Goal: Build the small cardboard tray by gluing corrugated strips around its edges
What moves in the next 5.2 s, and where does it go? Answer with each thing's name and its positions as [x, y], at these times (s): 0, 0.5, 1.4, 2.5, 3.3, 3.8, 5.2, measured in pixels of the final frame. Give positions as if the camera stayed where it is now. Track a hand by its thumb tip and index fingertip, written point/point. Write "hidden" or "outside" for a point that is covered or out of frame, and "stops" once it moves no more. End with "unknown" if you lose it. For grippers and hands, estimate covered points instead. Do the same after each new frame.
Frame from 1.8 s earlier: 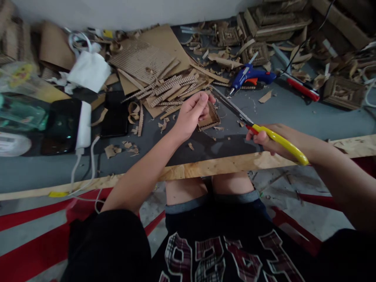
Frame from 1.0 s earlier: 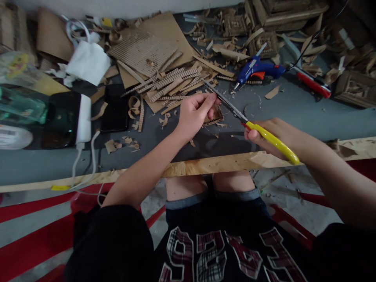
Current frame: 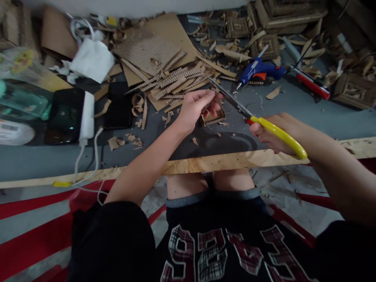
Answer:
scissors with red and yellow handles: [253, 119] [255, 120] [281, 110] stops
short corrugated cardboard strip: [215, 92] [216, 95] hidden [213, 108] [217, 110] [219, 107] [217, 106]
left hand: [215, 86]/[221, 99] [213, 96]/[220, 100] [212, 103]/[214, 103] [204, 96]/[208, 91] [207, 113]/[212, 111] [205, 110]/[210, 110] [209, 106]/[211, 106]
right hand: [245, 124]/[262, 142] [244, 130]/[261, 142] [228, 123]/[223, 120] [222, 109]/[217, 112] [224, 110]/[220, 113] [231, 105]/[221, 101] [225, 104]/[223, 107]

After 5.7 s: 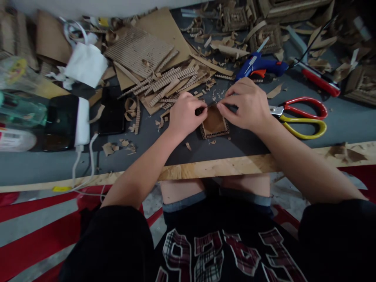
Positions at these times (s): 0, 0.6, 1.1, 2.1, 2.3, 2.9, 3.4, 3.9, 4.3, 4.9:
scissors with red and yellow handles: [283, 113] [283, 113] [283, 113] [283, 113] [283, 113] [289, 110] [261, 116] [246, 113] stops
short corrugated cardboard strip: [212, 107] [212, 106] [212, 107] [208, 94] [203, 87] [201, 86] [208, 93] [207, 97] [209, 99] [211, 98]
left hand: [204, 109]/[206, 110] [203, 108]/[206, 109] [202, 110]/[205, 110] [203, 90]/[209, 90] [199, 86]/[206, 84] [204, 88]/[200, 78] [206, 92]/[205, 89] [206, 93]/[207, 96] [210, 97]/[208, 101] [210, 101]/[206, 99]
right hand: [219, 104]/[218, 108] [230, 95]/[214, 103] [220, 98]/[215, 107] [219, 103]/[217, 109] [268, 97]/[264, 91] [281, 125]/[291, 120] [243, 135]/[263, 126] [233, 131]/[256, 122] [234, 129]/[260, 123] [235, 125]/[256, 127]

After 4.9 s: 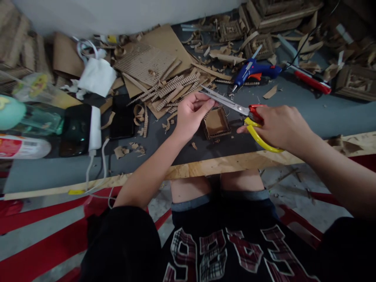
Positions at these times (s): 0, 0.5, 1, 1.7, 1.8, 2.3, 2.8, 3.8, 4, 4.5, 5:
scissors with red and yellow handles: [248, 114] [246, 119] [266, 117] [248, 118] [247, 117] [248, 115] [285, 104] stops
blue hot glue gun: [254, 70] [254, 70] [254, 70] [254, 70] [254, 70] [254, 70] [254, 70] [246, 51] [243, 54] [227, 80] [232, 74]
short corrugated cardboard strip: [214, 101] [219, 105] [222, 107] [213, 109] [213, 108] [214, 101] hidden hidden hidden hidden hidden
left hand: [214, 103]/[210, 102] [219, 104]/[215, 105] [223, 110]/[221, 107] [218, 108]/[216, 107] [218, 107]/[215, 107] [216, 102]/[214, 102] [194, 86]/[195, 79] [212, 123]/[205, 121] [221, 136]/[209, 128] [224, 146]/[216, 130] [206, 101]/[206, 100]
right hand: [237, 124]/[256, 125] [237, 124]/[254, 130] [252, 131]/[262, 122] [239, 129]/[252, 124] [237, 131]/[251, 124] [238, 125]/[255, 123] [275, 113]/[298, 101] [235, 70]/[249, 49] [237, 72]/[245, 51] [228, 91]/[230, 72] [228, 89]/[234, 66]

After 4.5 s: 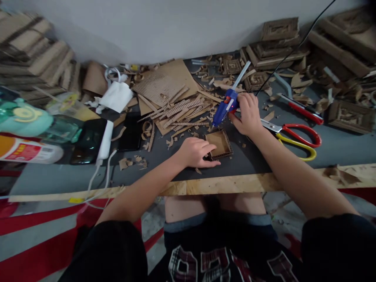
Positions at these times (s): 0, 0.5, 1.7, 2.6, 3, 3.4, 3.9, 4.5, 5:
blue hot glue gun: [227, 106] [232, 102] [231, 108] [220, 112] [222, 111] [225, 110] [229, 107] [224, 111] [227, 110]
left hand: [222, 166]/[215, 150] [207, 123]/[207, 122] [201, 122]/[195, 119] [209, 141]/[201, 133] stops
right hand: [227, 115]/[230, 100] [228, 113]/[233, 96] [227, 112]/[231, 100] [224, 115]/[220, 105] [222, 114]/[223, 105] [228, 113]/[226, 104] [235, 110]/[233, 104] [227, 111]/[224, 104] [230, 110]/[227, 105]

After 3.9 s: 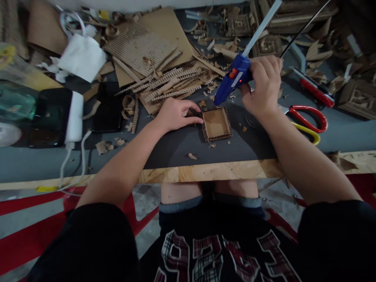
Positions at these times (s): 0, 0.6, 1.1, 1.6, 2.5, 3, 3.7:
blue hot glue gun: [234, 78] [225, 84] [229, 82] [233, 80] [241, 79] [242, 76] [232, 83]
right hand: [239, 85]/[238, 76] [229, 87]/[226, 76] [233, 86]/[230, 77] [242, 82]/[233, 72] [248, 79]/[242, 72] [250, 78]/[246, 74] [236, 84]/[233, 75]

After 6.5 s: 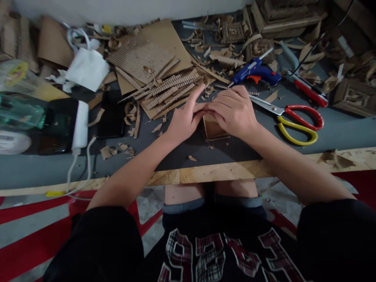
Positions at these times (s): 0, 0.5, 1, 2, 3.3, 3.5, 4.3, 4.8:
small square cardboard tray: [216, 129] [216, 129] [216, 129] [216, 129] [216, 129] [216, 129] [216, 129] [212, 109]
short corrugated cardboard strip: [206, 110] [209, 111] [209, 112] [210, 114] [214, 114] [214, 114] [215, 114] [213, 88]
left hand: [207, 112]/[205, 87] [210, 125]/[205, 106] [209, 124]/[204, 112] [212, 124]/[205, 114] [211, 124]/[209, 114] [211, 123]/[208, 114] [210, 119]/[196, 126] [201, 110]/[197, 93]
right hand: [210, 107]/[204, 110] [216, 110]/[213, 112] [218, 113]/[217, 115] [217, 113]/[215, 115] [220, 113]/[223, 117] [219, 114]/[223, 116] [223, 117]/[236, 118] [224, 98]/[234, 108]

